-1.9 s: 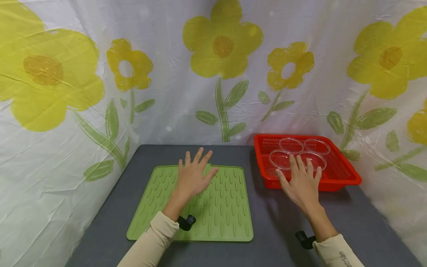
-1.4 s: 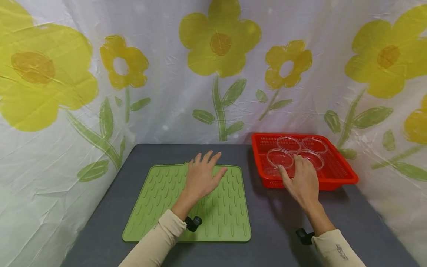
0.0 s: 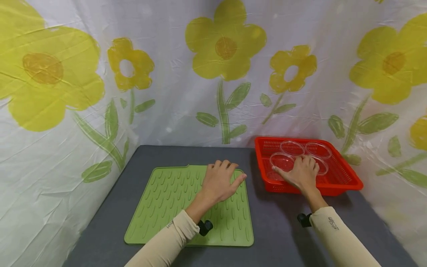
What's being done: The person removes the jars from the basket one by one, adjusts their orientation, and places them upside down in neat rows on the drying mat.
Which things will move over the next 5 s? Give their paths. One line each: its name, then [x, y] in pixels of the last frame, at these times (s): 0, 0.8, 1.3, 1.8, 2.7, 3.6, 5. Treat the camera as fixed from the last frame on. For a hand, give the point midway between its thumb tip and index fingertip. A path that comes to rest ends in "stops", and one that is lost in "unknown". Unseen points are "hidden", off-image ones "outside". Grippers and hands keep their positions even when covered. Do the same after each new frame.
clear plastic jar: [280, 168] [283, 165] [287, 161] [275, 162] [257, 173] [249, 171] [244, 183]
left hand: [238, 171] [244, 173] [242, 169] [246, 164] [247, 169] [233, 164] [233, 172]
right hand: [281, 164] [284, 159] [287, 156] [275, 157] [256, 164] [250, 171] [241, 186]

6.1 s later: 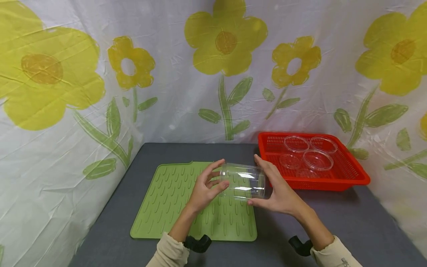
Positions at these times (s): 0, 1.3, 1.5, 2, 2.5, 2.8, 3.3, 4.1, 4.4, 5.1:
clear plastic jar: [242, 182] [240, 183] [241, 184] [239, 177] [235, 176] [236, 176] [242, 172] [221, 166] [208, 164] [185, 165]
left hand: [223, 171] [233, 186] [236, 189] [231, 178] [227, 177] [219, 179] [183, 179] [170, 197] stops
right hand: [246, 179] [240, 179] [238, 179] [241, 174] [237, 174] [237, 171] [241, 167] [220, 163] [207, 161] [182, 161]

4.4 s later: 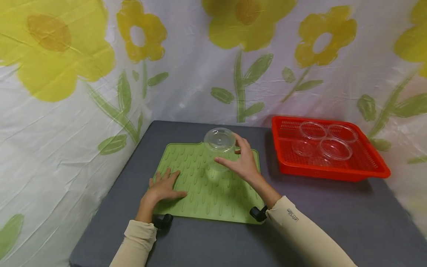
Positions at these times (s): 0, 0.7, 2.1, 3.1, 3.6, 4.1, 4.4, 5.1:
clear plastic jar: [220, 149] [195, 148] [177, 149] stops
right hand: [218, 145] [193, 144] [177, 144] [189, 148] [199, 154] [207, 160] [210, 163] [222, 162]

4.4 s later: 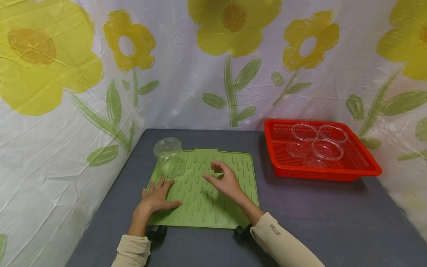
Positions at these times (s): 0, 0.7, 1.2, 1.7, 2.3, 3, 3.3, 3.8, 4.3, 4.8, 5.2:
right hand: [204, 169] [216, 167] [229, 164] [242, 162] [278, 151] [321, 146] [327, 146] stops

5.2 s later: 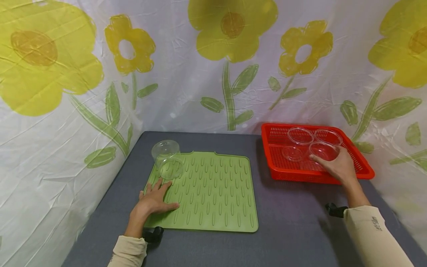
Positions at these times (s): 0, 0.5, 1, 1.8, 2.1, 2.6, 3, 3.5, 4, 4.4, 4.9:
clear plastic jar: [319, 157] [324, 155] [329, 151] [324, 143] [312, 146] [290, 152] [272, 158] [256, 170] [247, 179] [247, 180] [241, 176]
right hand: [320, 150] [326, 148] [330, 140] [326, 133] [314, 137] [289, 142] [269, 151] [252, 163] [243, 172] [242, 174] [247, 172]

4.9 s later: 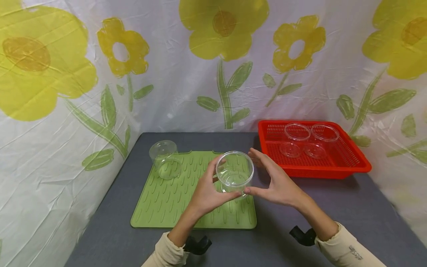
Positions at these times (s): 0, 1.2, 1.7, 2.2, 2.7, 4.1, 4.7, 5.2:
left hand: [229, 173] [224, 171] [221, 170] [225, 171] [232, 173] [218, 163] stops
right hand: [242, 169] [236, 176] [237, 177] [237, 181] [236, 184] [244, 173] stops

